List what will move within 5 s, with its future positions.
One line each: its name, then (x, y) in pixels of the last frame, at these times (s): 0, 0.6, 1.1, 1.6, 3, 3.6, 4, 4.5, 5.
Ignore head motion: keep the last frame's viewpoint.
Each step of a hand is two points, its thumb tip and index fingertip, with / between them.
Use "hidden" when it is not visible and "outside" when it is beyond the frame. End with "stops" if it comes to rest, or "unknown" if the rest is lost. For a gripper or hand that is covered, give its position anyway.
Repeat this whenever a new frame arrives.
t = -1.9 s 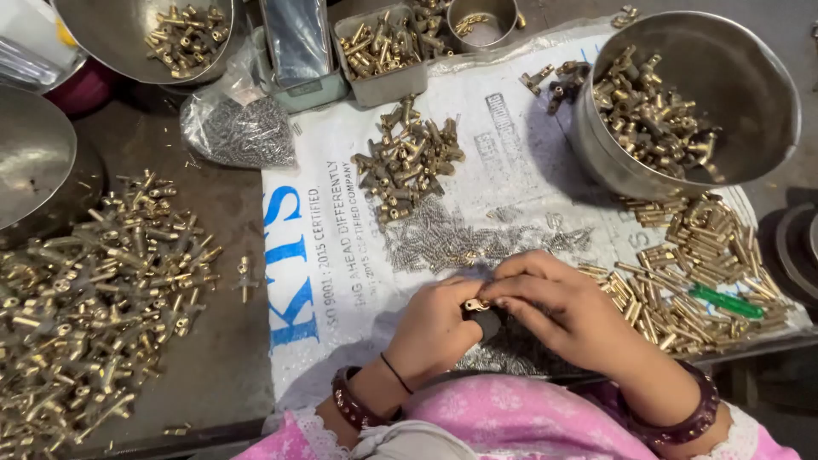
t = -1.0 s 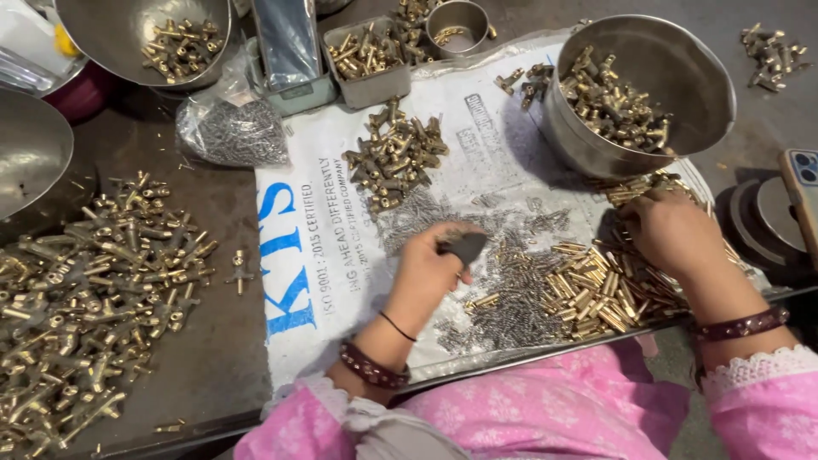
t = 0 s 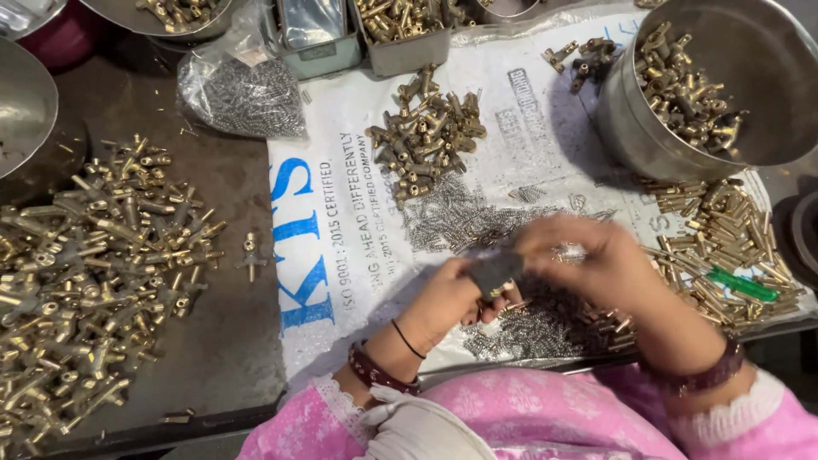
brass valve fitting: (496, 293) (450, 266) (454, 265) (464, 272) (451, 257) (456, 273) (464, 280) hidden hidden
brass valve fitting: hidden hidden hidden hidden hidden hidden hidden (451, 115) (460, 254)
left hand: (504, 273)/(514, 292) (444, 226)/(472, 270) (444, 227)/(466, 270) (456, 238)/(478, 271) (438, 218)/(465, 257) (446, 240)/(467, 265) (461, 256)/(476, 269) (460, 241)/(480, 266) (486, 261)/(484, 242)
right hand: (532, 262)/(525, 248) (512, 232)/(508, 220) (499, 256)/(502, 245) (500, 242)/(500, 229) (483, 327)/(480, 313) (477, 269)/(476, 257) (478, 272)/(481, 259) (465, 144)/(447, 128) (500, 157)/(497, 141)

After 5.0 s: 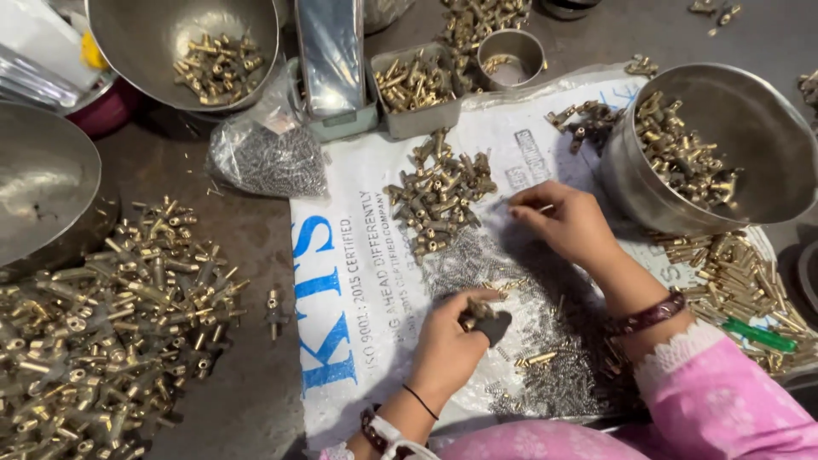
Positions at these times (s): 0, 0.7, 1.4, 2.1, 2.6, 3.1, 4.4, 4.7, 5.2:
brass valve fitting: (477, 312) (506, 319) (497, 327) (511, 330) (490, 347) (480, 331) hidden hidden hidden
brass valve fitting: hidden hidden hidden hidden hidden hidden (473, 214) (482, 219) (493, 312)
left hand: (503, 319)/(500, 299) (505, 342)/(514, 318) (517, 343)/(525, 333) (520, 350)/(537, 331) (501, 326)/(517, 335) (486, 308)/(500, 319) (494, 303)/(502, 331) (490, 311)/(503, 312) (511, 326)/(502, 309)
right hand: (510, 217)/(507, 203) (525, 316)/(518, 303) (644, 277)/(649, 262) (538, 302)/(524, 295) (546, 271)/(537, 257) (517, 295)/(514, 281) (490, 225)/(490, 216) (494, 221)/(495, 204) (499, 215)/(495, 204)

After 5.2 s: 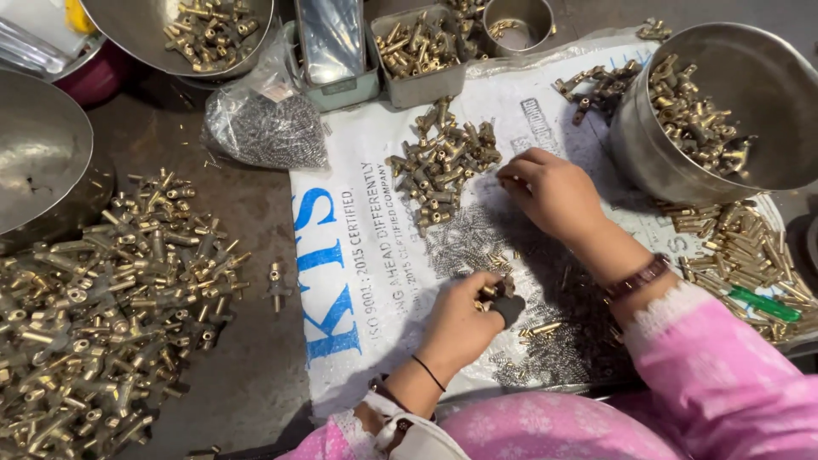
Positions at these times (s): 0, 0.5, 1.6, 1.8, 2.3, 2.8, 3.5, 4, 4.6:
brass valve fitting: (498, 287) (507, 294) (501, 286) (499, 288) (502, 300) (506, 304) (481, 306) (477, 293) (480, 297)
small brass tube: hidden hidden hidden hidden (613, 241) (517, 291) hidden hidden hidden
left hand: (517, 301)/(508, 285) (511, 308)/(520, 286) (517, 300)/(524, 288) (516, 302)/(524, 291) (522, 316)/(528, 308) (524, 319)/(535, 303) (497, 280)/(514, 292) (471, 257)/(498, 287) (468, 260)/(493, 278)
right hand: (506, 189)/(503, 177) (514, 184)/(516, 171) (701, 270)/(710, 255) (695, 273)/(704, 256) (604, 253)/(600, 241) (537, 281)/(520, 266) (568, 236)/(560, 220) (522, 280)/(522, 269) (514, 293)/(511, 279)

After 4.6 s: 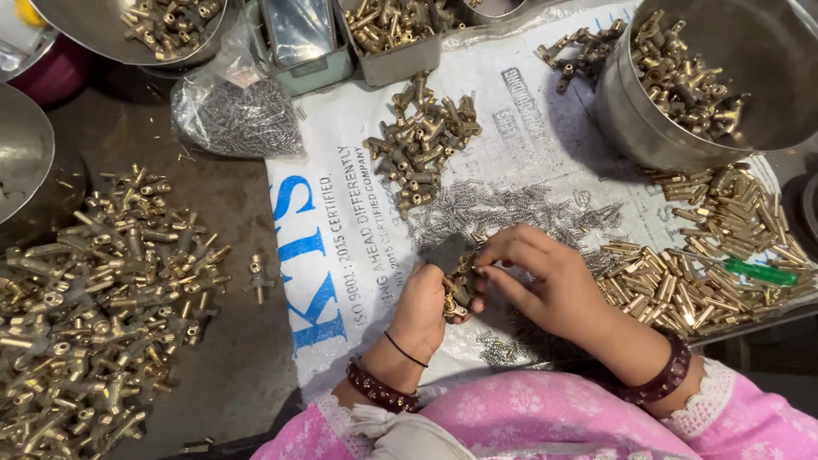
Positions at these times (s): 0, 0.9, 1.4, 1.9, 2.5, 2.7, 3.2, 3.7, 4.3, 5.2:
brass valve fitting: (461, 280) (467, 281) (126, 245) hidden hidden hidden hidden hidden hidden hidden
brass valve fitting: hidden hidden hidden hidden (321, 143) (402, 207) (505, 269) (537, 302) (520, 311) (519, 268)
left hand: (448, 243)/(473, 260) (453, 241)/(484, 263) (146, 229)/(129, 226) (356, 156)/(372, 125) (339, 163)/(323, 122) (423, 220)/(437, 204) (501, 295)/(522, 266) (535, 334)/(556, 307) (520, 335)/(536, 305) (522, 290)/(522, 285)
right hand: (491, 275)/(487, 261) (499, 279)/(495, 264) (582, 279)/(578, 267) (568, 286)/(567, 272) (472, 177)/(469, 174) (477, 179)/(473, 178) (528, 258)/(519, 247) (646, 223)/(639, 205) (640, 239)/(637, 217) (545, 262)/(530, 244)

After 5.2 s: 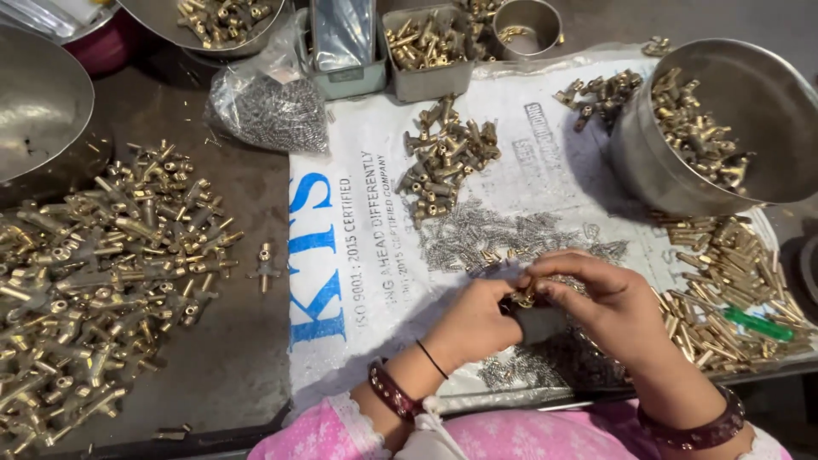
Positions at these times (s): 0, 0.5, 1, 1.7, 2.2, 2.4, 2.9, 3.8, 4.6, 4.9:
brass valve fitting: (521, 298) (483, 273) (481, 277) (484, 289) hidden hidden hidden hidden hidden hidden
brass valve fitting: hidden hidden hidden hidden hidden (449, 196) (518, 307) (501, 292) (498, 280) (514, 292)
left hand: (524, 319)/(523, 314) (486, 245)/(499, 276) (479, 249)/(497, 267) (479, 255)/(497, 285) (505, 283)/(507, 318) (502, 283)/(517, 292) (520, 333)/(535, 308) (505, 314)/(516, 283) (509, 297)/(520, 281) (518, 311)/(532, 294)
right hand: (549, 290)/(535, 271) (535, 268)/(519, 252) (511, 258)/(508, 245) (505, 288)/(507, 276) (469, 207)/(465, 185) (457, 200)/(456, 188) (502, 218)/(497, 208) (533, 287)/(527, 266) (625, 291)/(616, 274) (605, 295)/(584, 270)

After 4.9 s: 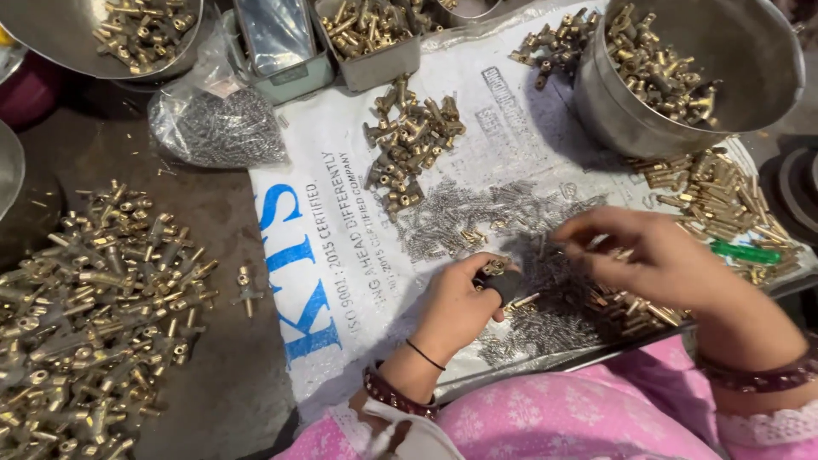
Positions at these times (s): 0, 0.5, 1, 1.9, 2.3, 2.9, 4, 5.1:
brass valve fitting: (493, 268) (497, 283) (453, 275) (457, 282) (461, 287) hidden hidden hidden
brass valve fitting: hidden hidden hidden hidden hidden (410, 194) (511, 301) (472, 257)
left hand: (499, 289)/(512, 268) (506, 303)/(517, 284) (459, 239)/(475, 242) (448, 254)/(473, 259) (457, 257)/(480, 262) (546, 336)/(554, 353) (520, 323)/(527, 306) (490, 269)/(501, 257)
right hand: (585, 261)/(561, 237) (527, 266)/(510, 254) (505, 237)/(494, 223) (475, 268)/(478, 254) (484, 273)/(483, 260) (417, 209)/(407, 183) (435, 198)/(437, 191) (630, 201)/(635, 184)

